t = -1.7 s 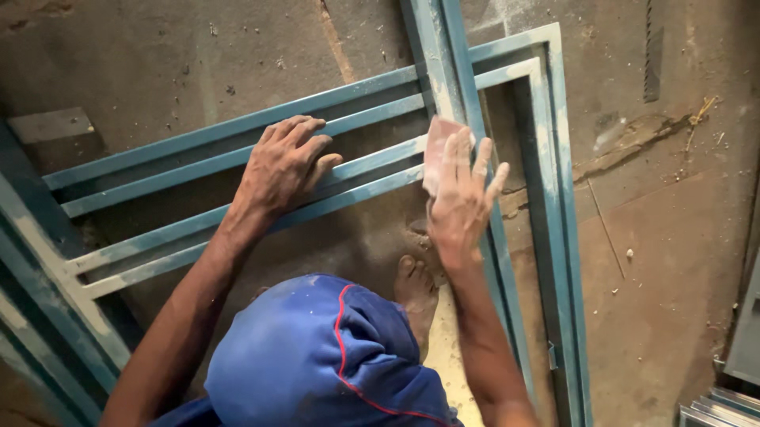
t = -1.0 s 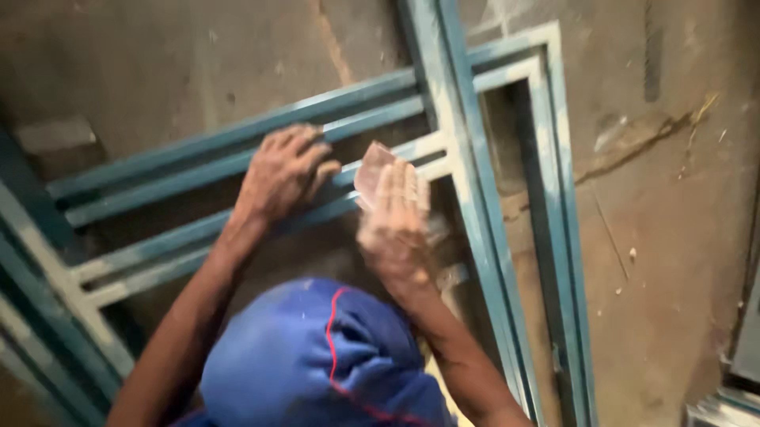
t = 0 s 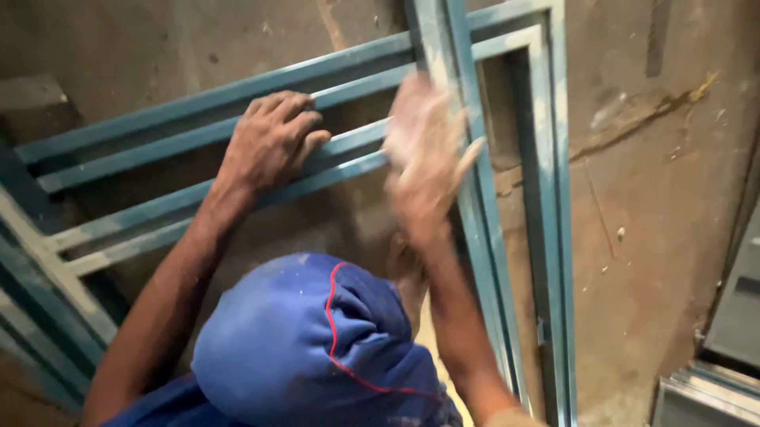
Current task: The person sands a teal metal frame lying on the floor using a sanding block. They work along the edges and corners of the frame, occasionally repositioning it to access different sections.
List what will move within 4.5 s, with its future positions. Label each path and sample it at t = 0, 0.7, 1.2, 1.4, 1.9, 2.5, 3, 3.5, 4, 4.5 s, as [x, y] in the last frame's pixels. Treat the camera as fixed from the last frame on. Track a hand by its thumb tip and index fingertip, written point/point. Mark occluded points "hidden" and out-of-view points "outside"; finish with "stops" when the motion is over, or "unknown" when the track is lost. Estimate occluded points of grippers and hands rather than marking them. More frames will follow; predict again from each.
pinkish-white worn sandpaper: [412, 119] [403, 128] [379, 140] [356, 155] [378, 142] [406, 144] [408, 135] [483, 187] [461, 155] [460, 143]
left hand: [324, 139]/[317, 124] [326, 137]/[318, 119] [327, 139]/[319, 119] [325, 138]/[316, 117] [329, 160]/[314, 99] [328, 154]/[314, 103] [323, 142]/[308, 99] [336, 149]/[318, 102] [346, 141]/[331, 101] [336, 139]/[326, 108]
right hand: [395, 156]/[429, 108] [391, 148]/[425, 102] [388, 159]/[410, 112] [375, 166]/[392, 117] [358, 167]/[386, 117] [389, 172]/[428, 127] [392, 179]/[435, 123] [435, 198]/[435, 162] [434, 155]/[440, 115] [451, 170]/[458, 126]

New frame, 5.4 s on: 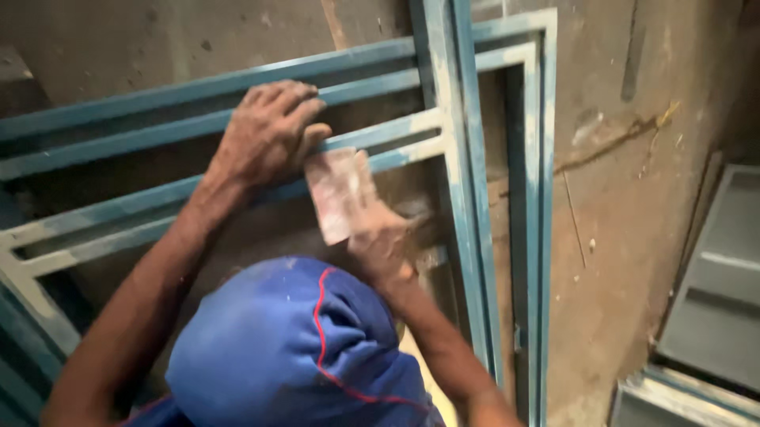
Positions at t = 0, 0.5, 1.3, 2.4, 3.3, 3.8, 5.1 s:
pinkish-white worn sandpaper: [337, 193] [370, 183] [398, 171] [400, 155] [394, 155] [428, 172] [469, 159]
left hand: [324, 132]/[320, 105] [323, 133]/[318, 105] [318, 132]/[314, 104] [310, 129]/[310, 105] [306, 125]/[306, 103] [307, 125]/[307, 103] [280, 168]/[260, 136]
right hand: [355, 222]/[347, 180] [382, 203]/[410, 154] [392, 204]/[404, 172] [395, 189]/[413, 156] [370, 189]/[401, 156] [400, 196]/[417, 164] [414, 135]/[438, 101]

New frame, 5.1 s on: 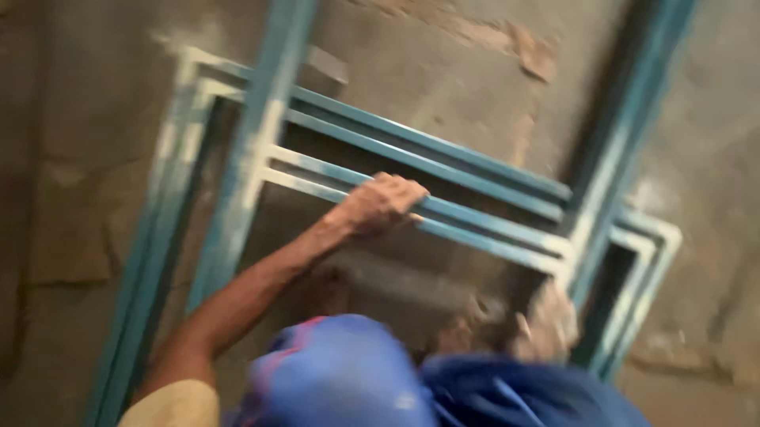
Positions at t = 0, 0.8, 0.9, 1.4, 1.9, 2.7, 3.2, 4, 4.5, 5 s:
pinkish-white worn sandpaper: [552, 308] [573, 356] [585, 330] outside [709, 3] hidden hidden outside stops
left hand: [419, 224]/[421, 197] [546, 70]/[567, 17] [534, 69]/[544, 39] [499, 16]/[497, 10] outside outside outside outside outside outside
right hand: [516, 263]/[548, 250] [559, 348]/[584, 349] [572, 324]/[599, 322] outside [695, 13]/[725, 16] outside outside outside outside outside

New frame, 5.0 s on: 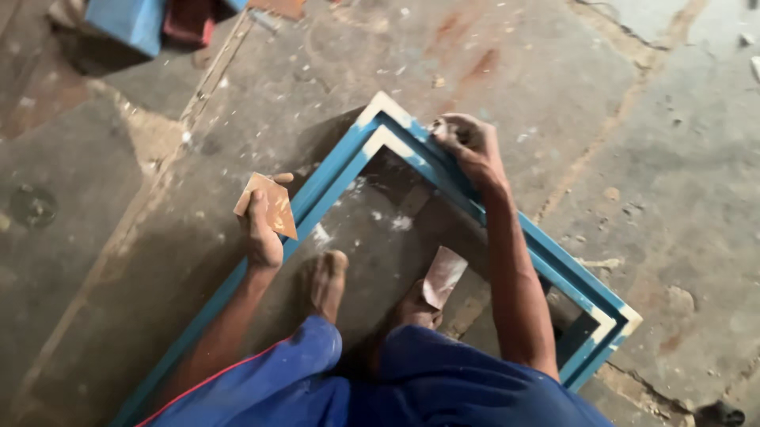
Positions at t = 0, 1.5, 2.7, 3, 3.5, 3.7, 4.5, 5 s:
orange-brown sandpaper piece: [268, 205] [454, 221] [445, 210] [442, 187] [395, 170] [361, 196] [390, 239] [447, 206]
small white matchbox: [442, 129] [548, 145] stops
left hand: [257, 191]/[280, 183] [384, 169]/[379, 172] [360, 141]/[362, 125] [360, 139]/[361, 124] [358, 136]/[362, 126] [354, 137]/[362, 129] [367, 227]/[384, 200] [375, 170]/[380, 142]
right hand: [433, 134]/[433, 121] [450, 225]/[464, 217] [425, 191]/[449, 185] [415, 184]/[447, 172] [373, 199]/[399, 178] [360, 197]/[375, 169] [403, 245]/[385, 231] [456, 220]/[440, 196]

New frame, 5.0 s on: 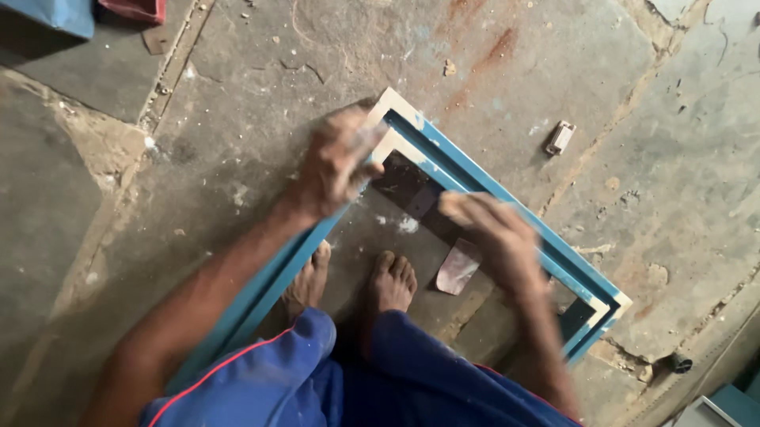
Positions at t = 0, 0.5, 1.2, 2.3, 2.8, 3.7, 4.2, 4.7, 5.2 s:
orange-brown sandpaper piece: [456, 206] [413, 159] [462, 196] [462, 179] [474, 184] [414, 120] [440, 154] [429, 137] [457, 146]
left hand: [383, 176]/[382, 136] [375, 155]/[365, 109] [367, 154]/[359, 124] [355, 135]/[359, 126] [356, 140]/[356, 137] [355, 130]/[353, 126] [356, 129]/[352, 116] [361, 138]/[355, 125] [355, 132]/[353, 123]
right hand: [465, 220]/[450, 197] [436, 179]/[408, 159] [459, 192]/[435, 181] [457, 178]/[450, 180] [463, 178]/[450, 174] [421, 145]/[415, 137] [441, 165]/[435, 138] [434, 147]/[444, 154] [434, 142]/[435, 144]

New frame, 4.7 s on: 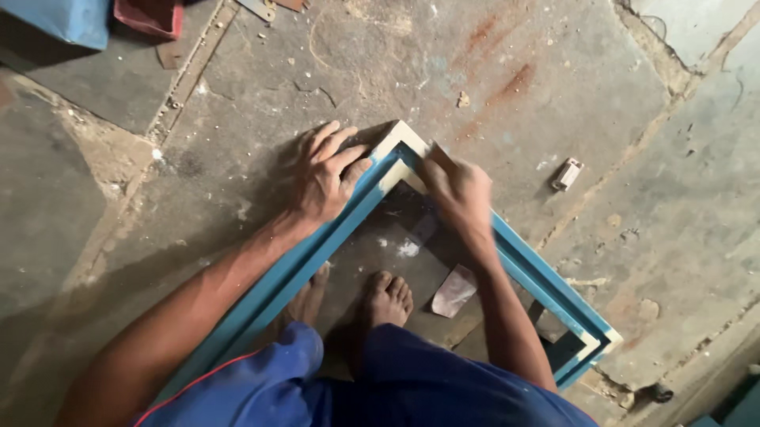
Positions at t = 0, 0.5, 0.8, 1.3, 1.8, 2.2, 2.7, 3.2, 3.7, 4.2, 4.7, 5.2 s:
orange-brown sandpaper piece: [437, 163] [464, 177] [424, 139] [440, 161] [388, 138] [366, 159] [410, 151] [384, 185] [441, 164] [412, 132] [418, 133] [475, 179]
left hand: [369, 160]/[364, 145] [363, 155]/[362, 144] [361, 153]/[364, 138] [352, 148]/[358, 124] [309, 139]/[316, 118] [314, 140]/[324, 124] [329, 144]/[337, 132] [326, 147]/[335, 135] [372, 180]/[356, 141] [372, 183]/[365, 153] stops
right hand: [441, 174]/[450, 180] [441, 172]/[442, 171] [426, 147]/[426, 142] [428, 155]/[433, 151] [381, 178]/[378, 145] [367, 186]/[365, 154] [399, 158]/[401, 170] [397, 165]/[399, 164] [435, 170]/[440, 172] [440, 173]/[415, 142] [427, 166]/[409, 145] [473, 178]/[446, 172]

